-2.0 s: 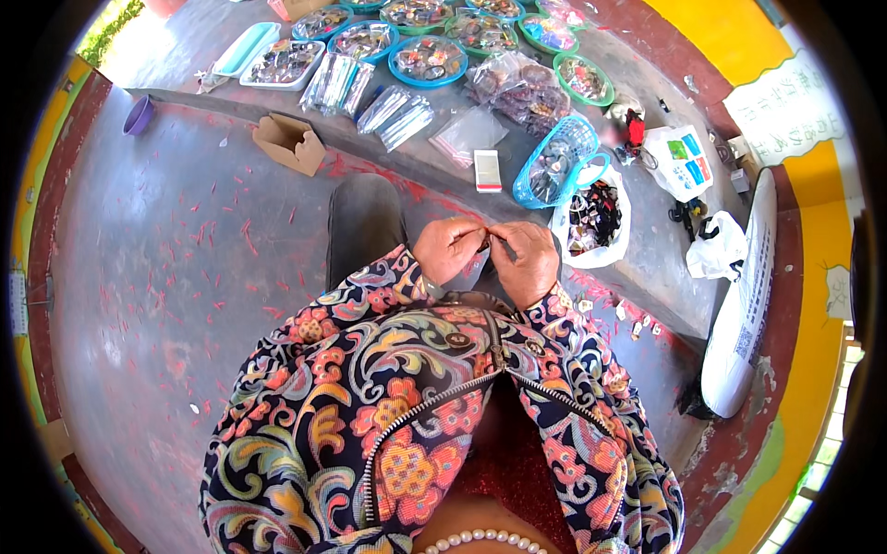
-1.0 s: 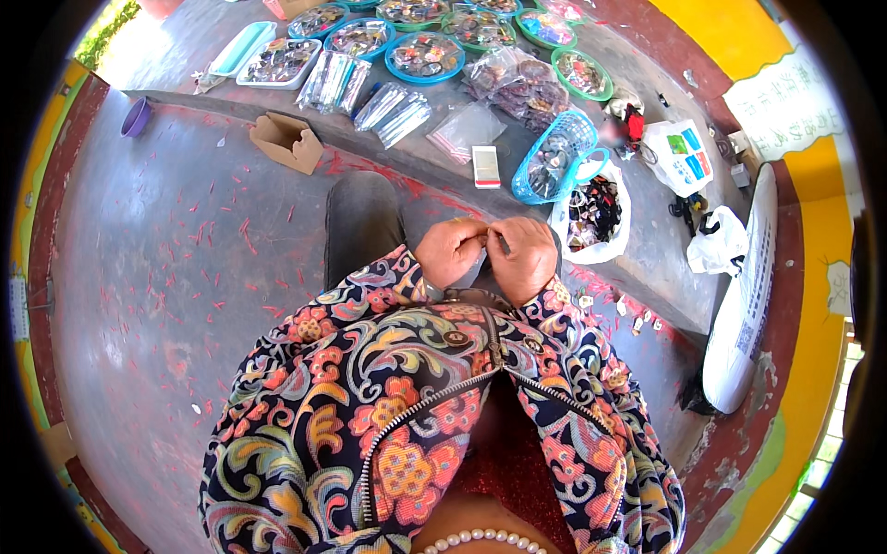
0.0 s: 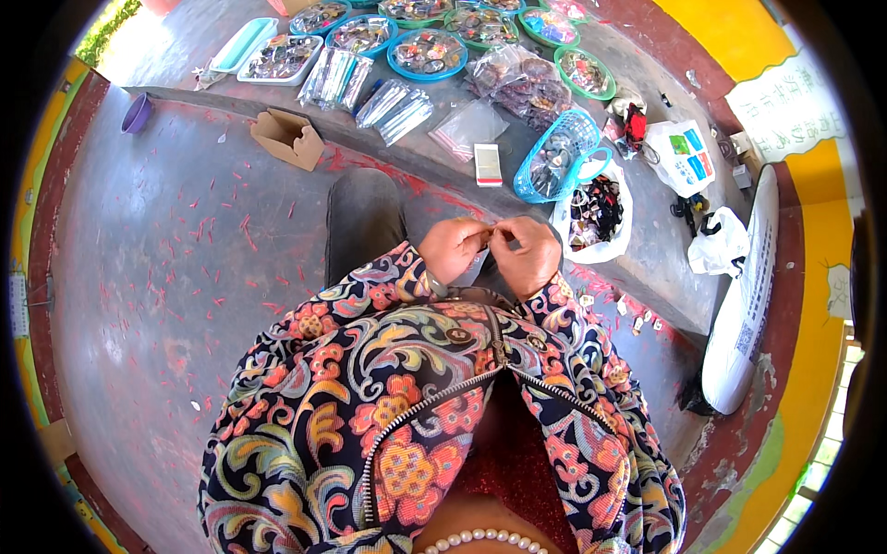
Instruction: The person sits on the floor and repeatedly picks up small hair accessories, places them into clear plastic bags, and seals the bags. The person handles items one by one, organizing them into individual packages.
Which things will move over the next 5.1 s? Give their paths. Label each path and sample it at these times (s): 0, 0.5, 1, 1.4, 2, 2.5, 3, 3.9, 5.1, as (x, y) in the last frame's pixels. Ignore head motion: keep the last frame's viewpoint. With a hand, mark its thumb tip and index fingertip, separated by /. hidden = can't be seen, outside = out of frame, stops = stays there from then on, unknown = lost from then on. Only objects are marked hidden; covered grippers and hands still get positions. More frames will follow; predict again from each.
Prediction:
clear bag of dark hair ties with pink ornament: (478, 260) (476, 247) (470, 250) (482, 255) (491, 250) (487, 256) (489, 258) (483, 253) (482, 227)
left hand: (480, 236)/(490, 229) (472, 222)/(484, 224) (464, 222)/(476, 226) (470, 222)/(485, 224) (481, 231)/(491, 228) (478, 230)/(488, 230) (469, 229)/(484, 224) (483, 235)/(489, 234) (472, 219)/(482, 219)
right hand: (504, 234)/(503, 229) (550, 231)/(548, 233) (623, 320)/(619, 320) (584, 257)/(580, 247) (509, 238)/(506, 234) (508, 239)/(504, 233) (509, 242)/(506, 241) (494, 242)/(495, 234) (506, 260)/(498, 243)

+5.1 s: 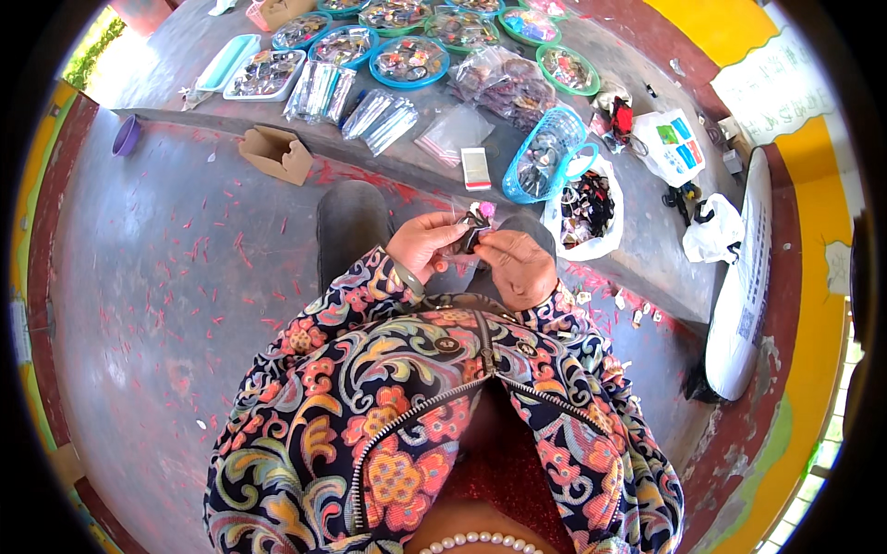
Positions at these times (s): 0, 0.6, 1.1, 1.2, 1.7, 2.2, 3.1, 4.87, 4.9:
clear bag of dark hair ties with pink ornament: (471, 231) (480, 244) (477, 252) (475, 254) (472, 244) (475, 243) (475, 237) stops
left hand: (460, 224)/(470, 223) (482, 251)/(486, 243) (477, 255)/(485, 250) (475, 248)/(483, 243) (467, 225)/(474, 227) (471, 246)/(475, 240) (473, 251)/(472, 241) (474, 255)/(475, 250) (475, 256)/(477, 250)
right hand: (497, 263)/(488, 247) (494, 238)/(492, 231) (493, 237)/(493, 233) (492, 237)/(493, 235) (476, 247)/(477, 249) (486, 243)/(487, 242) (494, 231)/(492, 237) (488, 245)/(492, 217) (489, 245)/(493, 219)

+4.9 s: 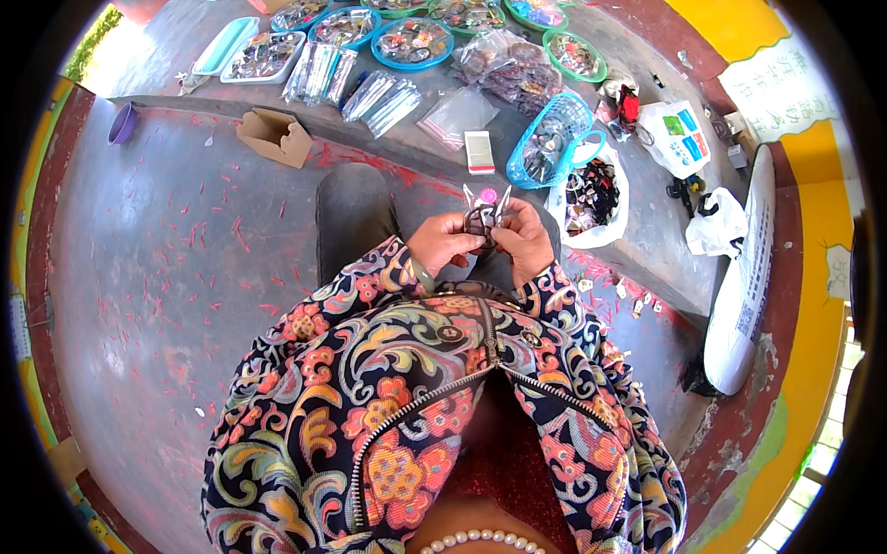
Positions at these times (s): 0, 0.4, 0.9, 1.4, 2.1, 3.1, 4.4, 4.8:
clear bag of dark hair ties with pink ornament: (482, 220) (468, 212) (480, 220) (486, 223) (487, 230) (477, 241) (480, 229) (486, 220)
left hand: (479, 242)/(481, 236) (473, 230)/(476, 224) (473, 217)/(477, 216) (468, 217)/(473, 218) (472, 230)/(476, 223) (474, 226)/(480, 227) (474, 224)/(474, 226) (481, 246)/(485, 242)
right hand: (494, 231)/(498, 204) (488, 230)/(487, 232) (506, 220)/(506, 220) (507, 216)/(505, 212) (502, 228)/(506, 209) (497, 228)/(496, 225) (495, 227)/(497, 231) (503, 221)/(502, 218)

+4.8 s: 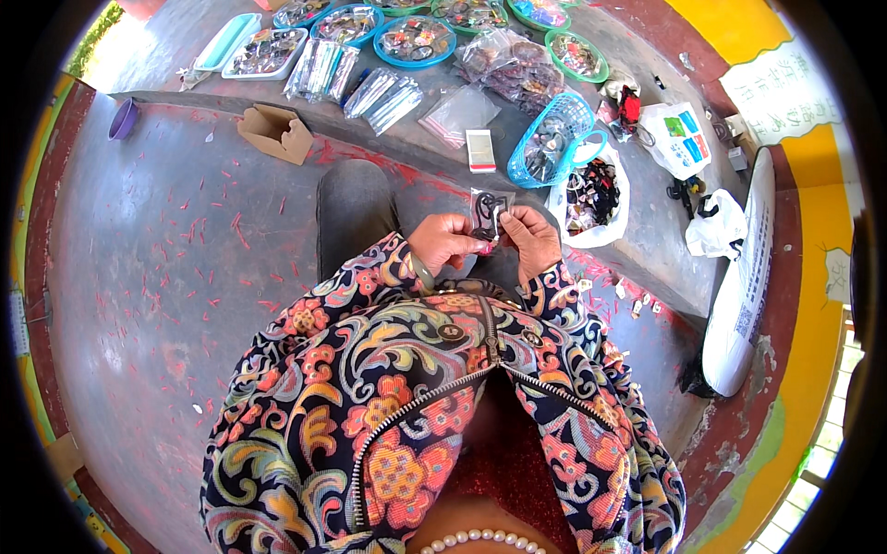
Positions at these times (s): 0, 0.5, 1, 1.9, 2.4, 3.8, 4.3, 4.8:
left hand: (481, 243)/(485, 240) (476, 235)/(482, 229) (467, 223)/(477, 223) (468, 220)/(474, 220) (470, 225)/(475, 227) (475, 229)/(478, 230) (478, 227)/(480, 229) (478, 236)/(483, 230)

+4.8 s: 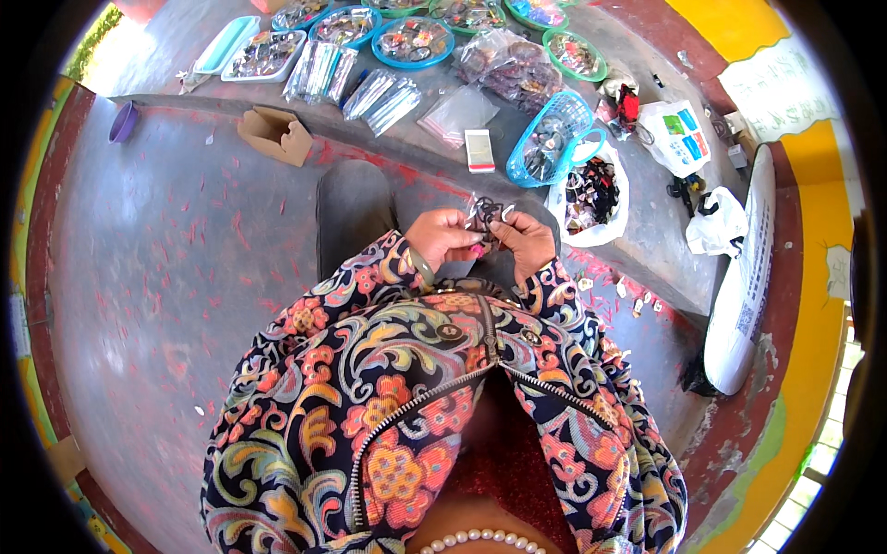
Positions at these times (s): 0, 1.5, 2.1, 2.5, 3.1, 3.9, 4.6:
clear bag of dark hair ties with pink ornament: (485, 220) (545, 163) (545, 163) (545, 163) hidden hidden hidden
stack of small red-edged plastic bags: (478, 150) (478, 150) (478, 150) (478, 150) (479, 150) (463, 135) (477, 200)
left hand: (474, 235)/(479, 229) (453, 229)/(456, 231) (442, 227)/(447, 230) (452, 167)/(459, 171) (436, 123)/(444, 124) (442, 127)/(439, 127) (482, 186)/(491, 183)
right hand: (495, 222)/(495, 224) (573, 152)/(568, 157) (502, 216)/(500, 214) (486, 207)/(486, 208) (480, 155)/(496, 154) (472, 141)/(475, 144) (508, 180)/(510, 184)

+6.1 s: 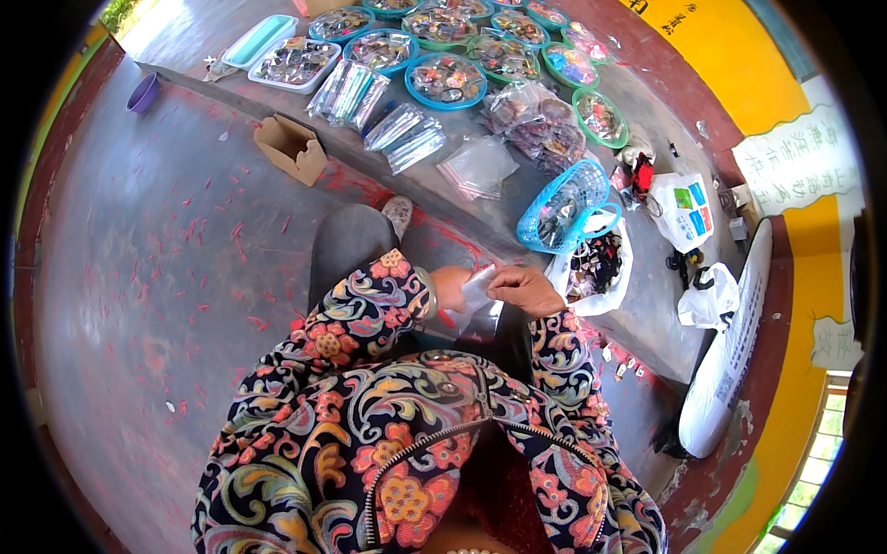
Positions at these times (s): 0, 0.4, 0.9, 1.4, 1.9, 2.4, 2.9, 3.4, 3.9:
stack of small red-edged plastic bags: (468, 296) (481, 239) (500, 210) stops
single empty clear plastic bag: (482, 320) (475, 312) (466, 302) (477, 258) (478, 294) (477, 289) (480, 292) (479, 291) (489, 282)
left hand: (465, 311)/(479, 291) (458, 256)/(454, 239) (476, 278)/(477, 272) (477, 281)/(474, 275) (481, 276)/(488, 275) (472, 261)/(479, 264) (477, 275)/(484, 272) (476, 280)/(484, 274) (473, 266)/(485, 259)
right hand: (494, 295)/(492, 295) (501, 239)/(501, 243) (502, 218)/(498, 221) (510, 248)/(504, 252) (487, 298)/(481, 308) (503, 291)/(496, 284) (501, 295)/(500, 295) (498, 296)/(504, 299) (516, 294)/(523, 297)

